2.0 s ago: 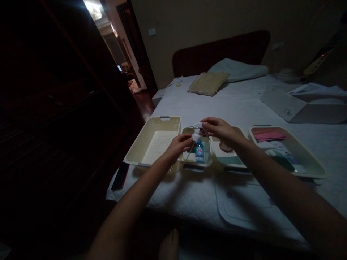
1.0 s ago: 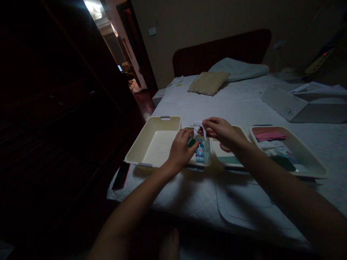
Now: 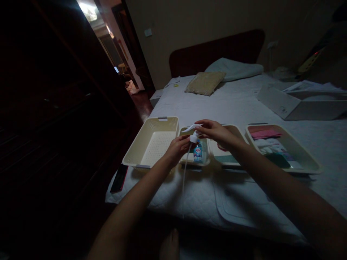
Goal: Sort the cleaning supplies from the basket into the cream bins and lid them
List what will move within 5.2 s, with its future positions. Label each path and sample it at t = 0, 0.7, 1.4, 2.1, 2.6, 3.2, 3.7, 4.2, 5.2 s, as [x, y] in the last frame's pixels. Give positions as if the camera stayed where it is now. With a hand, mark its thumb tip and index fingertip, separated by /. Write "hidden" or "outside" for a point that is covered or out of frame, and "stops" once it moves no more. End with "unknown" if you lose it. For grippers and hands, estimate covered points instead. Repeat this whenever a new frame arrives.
white pump dispenser head with tube: [194, 136] [214, 124] [225, 125] [273, 130] [283, 136] [264, 139] [254, 137] [257, 138] [271, 136]
left hand: [192, 138]/[194, 136] [193, 155]/[191, 152] [193, 158]/[199, 159] [247, 149]/[246, 151] [272, 151]/[272, 155] [265, 152]/[262, 155] [263, 151]/[261, 154] [263, 152]/[262, 154] [267, 151]/[266, 155]
right hand: [195, 128]/[194, 125] [216, 116]/[219, 115] [226, 116]/[231, 114] [274, 123]/[274, 121] [287, 129]/[284, 127] [266, 134]/[262, 131] [254, 136]/[250, 133] [256, 135]/[253, 134] [280, 130]/[275, 132]

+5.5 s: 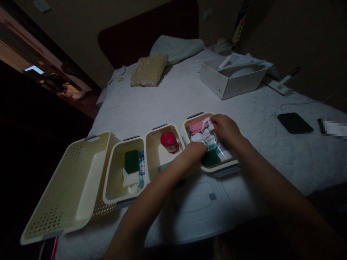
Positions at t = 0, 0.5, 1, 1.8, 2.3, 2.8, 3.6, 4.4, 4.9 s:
white pump dispenser head with tube: [205, 129] [207, 130] [208, 129] [217, 111] [216, 94] [219, 95] [200, 123] [194, 135] [194, 135]
green and yellow sponge: [211, 159] [211, 159] [211, 159] [211, 159] [211, 159] [211, 159] [217, 154] [216, 154] [215, 156]
left hand: [202, 149]/[204, 150] [204, 151]/[206, 153] [211, 150]/[208, 151] [201, 138]/[203, 140] [199, 140]/[204, 135] [202, 145]/[203, 144] [214, 157]/[213, 158] [215, 163]/[209, 161] [215, 165]/[207, 161]
right hand: [213, 123]/[210, 124] [213, 121]/[210, 117] [216, 119]/[213, 116] [218, 102]/[218, 101] [219, 83]/[218, 77] [223, 87]/[223, 79] [201, 121]/[205, 116] [196, 130]/[197, 130] [196, 131]/[197, 129]

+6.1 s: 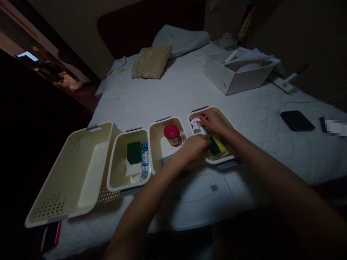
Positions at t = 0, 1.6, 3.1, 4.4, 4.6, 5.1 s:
small white lid with grey handle: [197, 195] [197, 195] [194, 195] [195, 197] [191, 200] [188, 198]
left hand: [208, 146]/[207, 148] [145, 223]/[153, 207] [174, 224]/[180, 213] [173, 235]/[178, 217] [170, 227]/[176, 214] [164, 221]/[172, 207]
right hand: [200, 117]/[197, 117] [198, 189]/[191, 175] [207, 222]/[195, 200] [208, 222]/[199, 207] [208, 220]/[200, 207] [210, 204]/[205, 199]

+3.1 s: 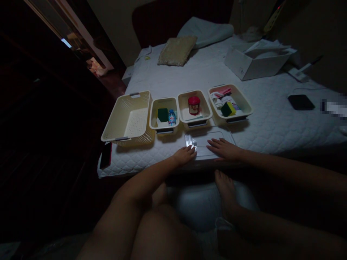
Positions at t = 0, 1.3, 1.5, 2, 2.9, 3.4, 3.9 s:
small white lid with grey handle: [206, 144] [208, 142] [205, 142] [204, 139] [182, 107] [177, 118] [174, 119]
left hand: [191, 157]/[195, 153] [191, 159]/[195, 151] [190, 152]/[194, 148] [187, 147]/[193, 142] [172, 121]/[169, 123] [168, 126]/[166, 123] [165, 125]/[163, 124]
right hand: [215, 159]/[207, 147] [216, 154]/[211, 148] [217, 150]/[212, 146] [220, 138]/[216, 138] [196, 109]/[198, 108] [190, 124]/[189, 122] [183, 114]/[182, 112]

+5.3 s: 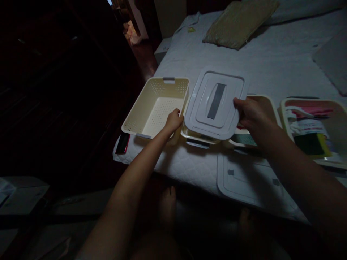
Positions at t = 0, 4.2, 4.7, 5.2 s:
small white lid with grey handle: hidden [192, 115] [192, 122] [190, 123]
cream perforated basket: [158, 108] [144, 104] stops
left hand: [184, 116]/[182, 114] [168, 127]/[172, 133] [171, 127]/[173, 134] [172, 128]/[172, 134]

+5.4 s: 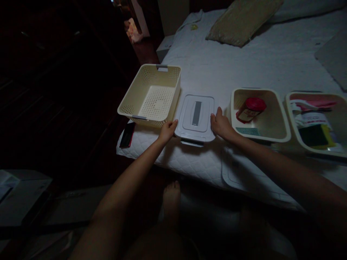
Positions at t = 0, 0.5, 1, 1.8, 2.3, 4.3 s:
left hand: [178, 119]/[177, 128] [178, 120]/[176, 129] [178, 122]/[175, 122] [179, 141]/[187, 136] [181, 141]/[185, 136] [181, 117]/[181, 113]
right hand: [209, 115]/[216, 108] [212, 115]/[216, 108] [211, 116]/[219, 110] [200, 144]/[195, 140] [200, 145]/[196, 139] unknown

